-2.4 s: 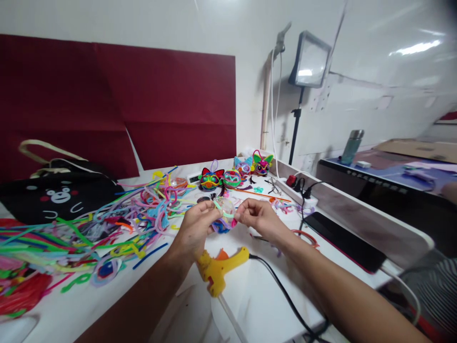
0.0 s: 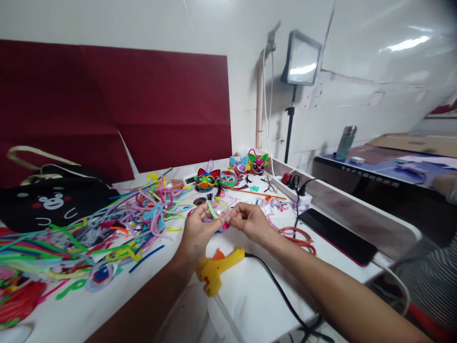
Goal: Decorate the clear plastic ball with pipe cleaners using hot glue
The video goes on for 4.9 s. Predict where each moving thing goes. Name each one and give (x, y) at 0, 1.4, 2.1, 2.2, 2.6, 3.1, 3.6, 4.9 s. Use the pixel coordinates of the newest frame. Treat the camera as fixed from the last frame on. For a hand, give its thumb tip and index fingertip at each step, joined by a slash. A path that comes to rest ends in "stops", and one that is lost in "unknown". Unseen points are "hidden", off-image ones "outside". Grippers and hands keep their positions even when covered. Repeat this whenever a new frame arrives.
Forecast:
clear plastic ball with pipe cleaners: (218, 214) (220, 214) (212, 209) (204, 206) (176, 206) (174, 214) (176, 215) (183, 213)
yellow hot glue gun: (214, 271) (214, 271) (214, 271) (214, 271) (208, 272) (209, 272) (220, 237) (225, 225)
left hand: (228, 219)/(220, 207) (229, 217)/(222, 207) (220, 211)/(213, 201) (212, 206)/(204, 199) (184, 204)/(174, 202) (176, 212)/(168, 212) (181, 215)/(173, 207) (186, 219)/(178, 203)
right hand: (228, 221)/(231, 220) (231, 220)/(233, 218) (230, 216)/(229, 213) (224, 230)/(223, 232) (225, 281)/(216, 269) (225, 277)/(217, 264) (221, 246)/(220, 240) (224, 241)/(223, 238)

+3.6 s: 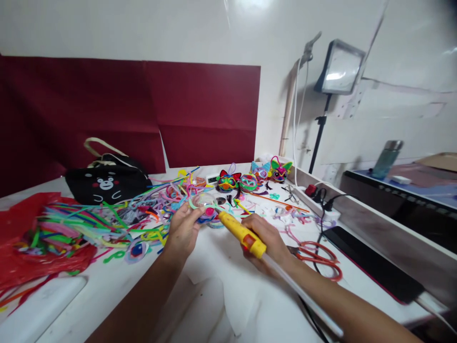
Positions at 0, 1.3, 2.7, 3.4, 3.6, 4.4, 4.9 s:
yellow hot glue gun: (243, 235) (247, 224) stops

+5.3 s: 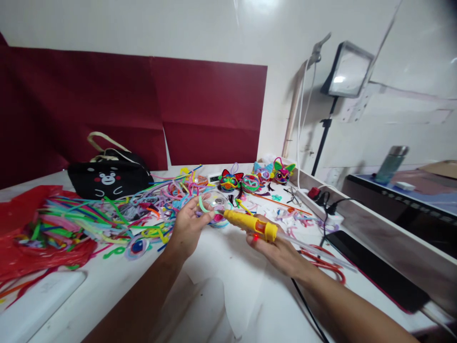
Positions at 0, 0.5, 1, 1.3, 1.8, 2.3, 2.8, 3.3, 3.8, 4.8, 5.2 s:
left hand: (217, 212)/(209, 196) (217, 213)/(209, 196) (219, 212)/(211, 207) (218, 212)/(210, 200) (217, 214)/(210, 197) (218, 212)/(210, 206) (218, 214)/(210, 197) (219, 212)/(211, 203) (219, 213)/(211, 198) stops

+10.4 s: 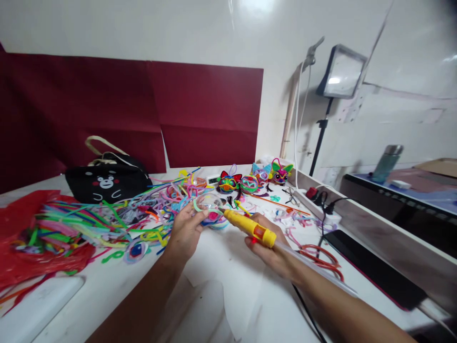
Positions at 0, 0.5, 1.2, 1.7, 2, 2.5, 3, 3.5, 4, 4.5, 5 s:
clear plastic ball with pipe cleaners: (208, 208) (190, 203) (203, 208) (229, 218) (231, 222) (231, 222) (231, 223) (233, 224) stops
yellow hot glue gun: (251, 228) (241, 234) (234, 251) (238, 253) stops
left hand: (211, 211)/(206, 202) (190, 201)/(182, 202) (207, 207)/(198, 200) (234, 224)/(228, 208) (237, 226)/(231, 212) (238, 226)/(231, 212) (239, 227)/(231, 215) (238, 227)/(231, 217) (238, 228)/(232, 219) (238, 229)/(233, 220) (241, 230)/(234, 219)
right hand: (248, 239)/(251, 237) (250, 243)/(247, 238) (246, 249)/(236, 242) (244, 233)/(242, 231) (247, 228)/(247, 232) (245, 225)/(248, 231) (242, 225)/(247, 231) (241, 226)/(250, 231) stops

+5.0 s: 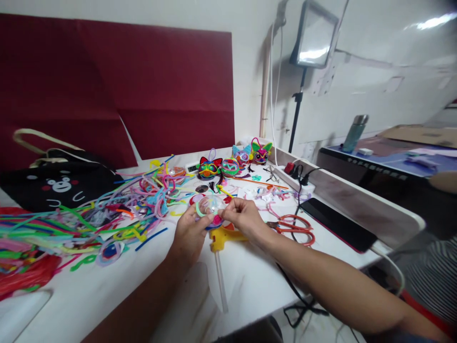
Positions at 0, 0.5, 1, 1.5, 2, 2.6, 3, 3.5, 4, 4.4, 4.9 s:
clear plastic ball with pipe cleaners: (211, 210) (212, 212) (202, 208) (196, 207) (192, 206) (198, 209) (201, 210) (202, 210) stops
left hand: (217, 214)/(210, 204) (218, 215)/(212, 205) (201, 206)/(200, 198) (196, 205)/(191, 200) (198, 206)/(192, 198) (202, 208)/(197, 201) (203, 209)/(199, 200) (206, 210)/(202, 201) (207, 211)/(199, 198) stops
right hand: (218, 212)/(228, 216) (216, 214)/(226, 215) (224, 201)/(231, 203) (221, 216)/(224, 209) (226, 217)/(221, 210) (221, 208)/(223, 208) (221, 203)/(226, 209) (221, 204)/(230, 212) (221, 205)/(230, 213) (221, 209)/(231, 216) (220, 210)/(232, 217)

